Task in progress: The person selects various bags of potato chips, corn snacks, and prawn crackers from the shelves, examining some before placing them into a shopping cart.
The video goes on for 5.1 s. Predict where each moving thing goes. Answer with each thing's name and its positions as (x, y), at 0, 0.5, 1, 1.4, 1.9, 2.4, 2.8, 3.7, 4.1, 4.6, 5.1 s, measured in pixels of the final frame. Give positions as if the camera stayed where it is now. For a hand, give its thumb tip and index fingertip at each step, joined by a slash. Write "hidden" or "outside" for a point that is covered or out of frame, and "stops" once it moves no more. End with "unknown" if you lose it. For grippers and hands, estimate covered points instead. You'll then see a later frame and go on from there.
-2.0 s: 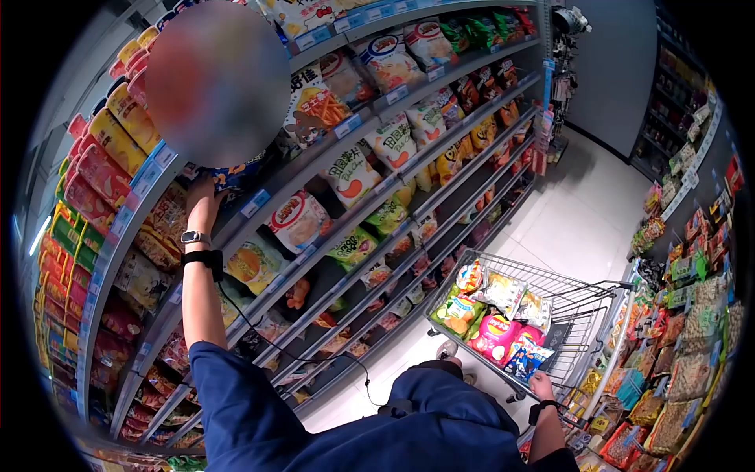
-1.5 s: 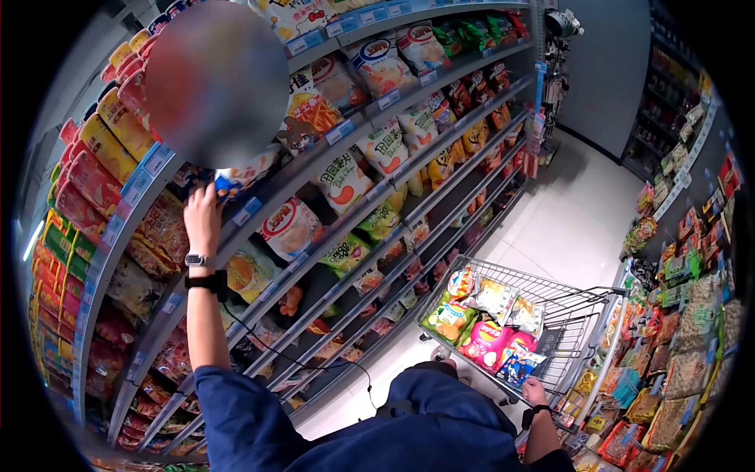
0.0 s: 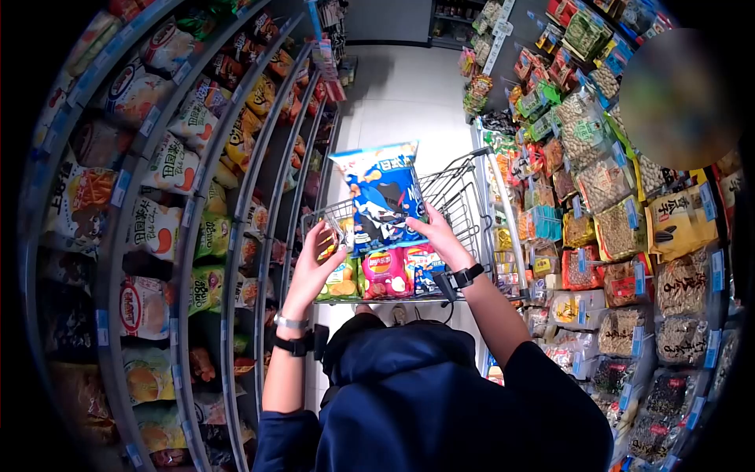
wire shopping cart: (407, 236) (407, 236) (407, 236) (407, 236) (407, 236) (407, 236) (407, 236) (407, 236) (407, 236) (407, 236) (406, 191)
blue snack bag: (381, 198) (426, 212) stops
white Oishi cheese sticks bag: (80, 206) (80, 206) (80, 206) (79, 205) (131, 162) (336, 176) (368, 158) (390, 186) (398, 251) (397, 172) (397, 172)
left hand: (346, 251)/(326, 219) (306, 301)/(300, 285) (209, 280)/(201, 264) (61, 228)/(56, 231) (130, 162)/(126, 152) (296, 126)/(295, 122) (352, 172)/(347, 155) (324, 204)/(324, 195) (287, 214)/(289, 211) (310, 196)/(312, 195) (234, 149)/(236, 146)
right hand: (406, 216)/(407, 201) (446, 241)/(454, 252) (481, 239)/(484, 231) (488, 254)/(499, 236) (468, 230)/(478, 208) (350, 205)/(355, 165) (379, 164)/(387, 151) (384, 187)/(391, 175) (420, 262)/(428, 261) (462, 217)/(464, 212) (504, 206)/(516, 191)

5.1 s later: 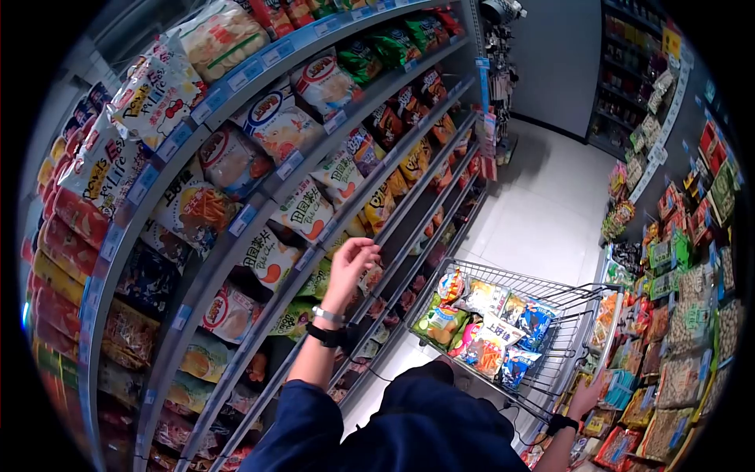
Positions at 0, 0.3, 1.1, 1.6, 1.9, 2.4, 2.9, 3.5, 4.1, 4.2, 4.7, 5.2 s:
wire shopping cart: (510, 334) (520, 320) (532, 275) (529, 262) (539, 248) (539, 248) (539, 248) (539, 248) (539, 248) (539, 248) (541, 233) (539, 247)
shrimp flakes bag with blue oval: (277, 122) (277, 122) (285, 120) (396, 128) (497, 161) (543, 183) (536, 171) (544, 209) (533, 227) (534, 225) (533, 192) (533, 192)
left hand: (368, 245)/(371, 240) (299, 198)/(301, 191) (285, 128)/(273, 120) (388, 132)/(373, 119) (491, 151)/(491, 148) (531, 198)/(533, 195) (527, 185)/(525, 184) (487, 185)/(487, 186) (452, 205)/(447, 207) (455, 207)/(451, 209) (453, 175)/(453, 174) (375, 94)/(371, 86)
right hand: (587, 375)/(604, 365) (594, 355)/(610, 346) (609, 294)/(623, 279) (590, 234)/(604, 222) (526, 195)/(531, 182) (544, 205)/(555, 201) (545, 190)/(548, 187) (548, 222)/(549, 222) (538, 236)/(544, 237) (540, 236)/(549, 235) (609, 239)/(622, 226) (616, 257)/(621, 268)

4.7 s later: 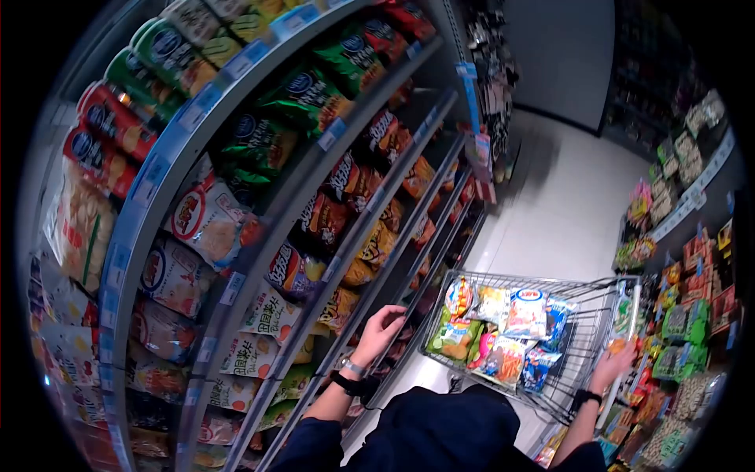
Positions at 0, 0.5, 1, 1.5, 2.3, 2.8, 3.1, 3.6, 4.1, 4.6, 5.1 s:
wire shopping cart: (531, 336) (530, 339) (534, 322) (536, 321) (532, 328) (532, 328) (532, 328) (532, 328) (535, 324) (549, 304) (558, 287)
shrimp flakes bag with red oval: (212, 221) (212, 221) (214, 219) (271, 239) (501, 308) (483, 313) (484, 304) (486, 299) stops
left hand: (403, 316)/(405, 307) (252, 269)/(242, 259) (216, 246)/(183, 233) (214, 269)/(204, 254) (476, 344)/(474, 310) (457, 350)/(451, 311) (405, 343)/(396, 314) (361, 365)/(361, 348) (394, 349)/(395, 333) (393, 275)/(394, 260) (310, 149)/(302, 141)
right hand: (613, 348)/(634, 337) (616, 368)/(619, 376) (615, 360)/(620, 366) (616, 360)/(622, 363) (496, 361)/(515, 331) (476, 354)/(493, 332) (481, 323)/(490, 315) (496, 345)/(503, 344) (523, 379)/(529, 381) (538, 358)/(546, 361) (550, 340)/(558, 343)

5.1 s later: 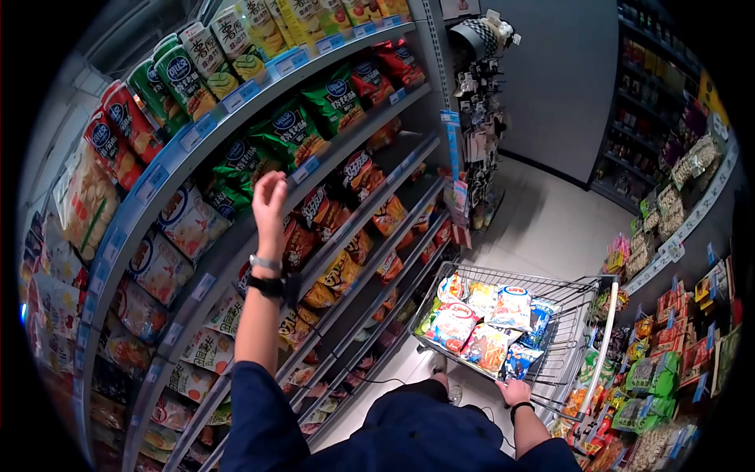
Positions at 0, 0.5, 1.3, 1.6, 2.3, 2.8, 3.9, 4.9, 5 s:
wire shopping cart: (514, 330) (517, 323) (534, 292) stops
green Copico chips bag: (291, 136) (289, 135) (390, 175) (468, 191) (492, 216) (495, 249) stops
green Copico chips bag: (336, 103) (336, 103) (336, 103) (336, 103) (336, 103) (336, 103) (336, 103) (521, 161) (530, 169)
left hand: (282, 180)/(278, 171) (293, 143)/(296, 146) (388, 188)/(382, 182) (465, 196)/(462, 186) (474, 221)/(479, 208) (493, 246)/(494, 237) (349, 96)/(324, 87) (513, 183)/(513, 180) (522, 191)/(522, 188)
right hand: (497, 380)/(506, 384) (504, 368)/(513, 372) (512, 291)/(511, 290) (492, 220)/(491, 203) (510, 234)/(521, 225) (562, 315)/(573, 314) (546, 245)/(545, 243) (530, 202)/(535, 192) (535, 204)/(539, 198)

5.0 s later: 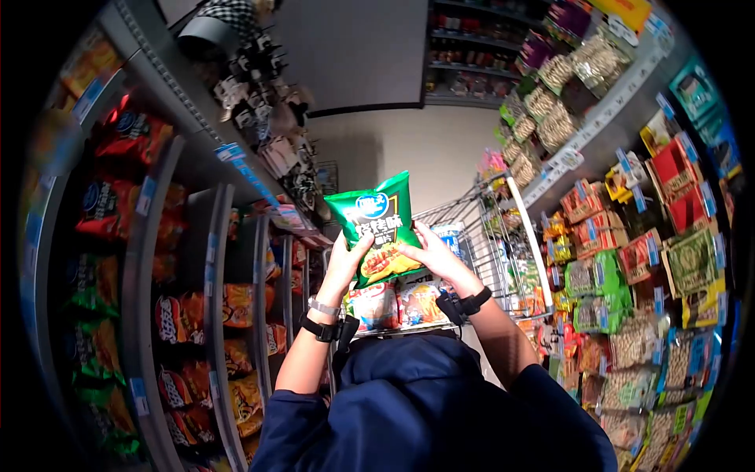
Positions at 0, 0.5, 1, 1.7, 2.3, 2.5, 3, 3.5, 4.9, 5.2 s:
green Copico chips bag: (376, 229) (394, 222) (365, 248) (419, 267) (450, 235) stops
red Copico chips bag: (106, 206) (106, 206) (106, 206) (106, 206) (106, 206) (106, 206) (106, 206) (102, 198) (440, 248) (439, 251)
left hand: (371, 232)/(367, 218) (395, 234)/(386, 209) (367, 256)/(357, 237) (419, 269)/(411, 253) (353, 276)/(354, 271) (327, 281)/(327, 271) (125, 227)/(111, 219) (105, 196)/(87, 200) (434, 273)/(429, 250) (424, 278)/(419, 258)
right hand: (399, 243)/(397, 219) (407, 239)/(409, 220) (391, 259)/(394, 238) (437, 282)/(441, 271) (475, 250)/(483, 254) (462, 263)/(465, 262) (501, 277)/(515, 256) (501, 277)/(517, 258) (457, 262)/(461, 243) (455, 261)/(458, 245)

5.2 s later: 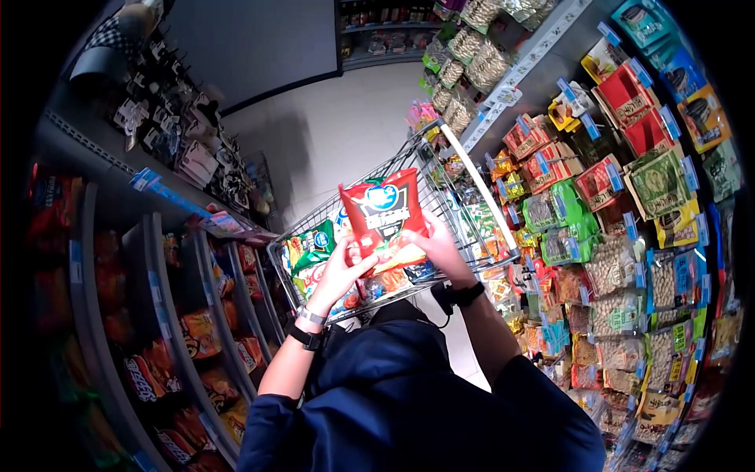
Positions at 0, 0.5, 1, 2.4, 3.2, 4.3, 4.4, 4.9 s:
red Copico chips bag: (385, 219) (413, 247) (420, 249) stops
red Copico chips bag: (55, 205) (55, 205) (55, 205) (369, 262) (393, 266) stops
dark red-brown snack bag: (149, 373) (149, 373) (149, 373) (149, 373) (149, 373) (150, 370) (150, 368) (287, 349)
left hand: (375, 256)/(365, 234) (313, 280)/(313, 269) (271, 288)/(271, 278) (346, 249)/(340, 241) (324, 322)/(311, 310) (157, 379)/(146, 392) (152, 371)/(143, 381) (299, 366)/(266, 349)
right hand: (404, 230)/(403, 211) (441, 240)/(452, 229) (414, 265)/(417, 247) (384, 277)/(376, 253) (398, 263)/(395, 260) (431, 255)/(430, 258) (432, 263)/(429, 265) (380, 310)/(370, 291)

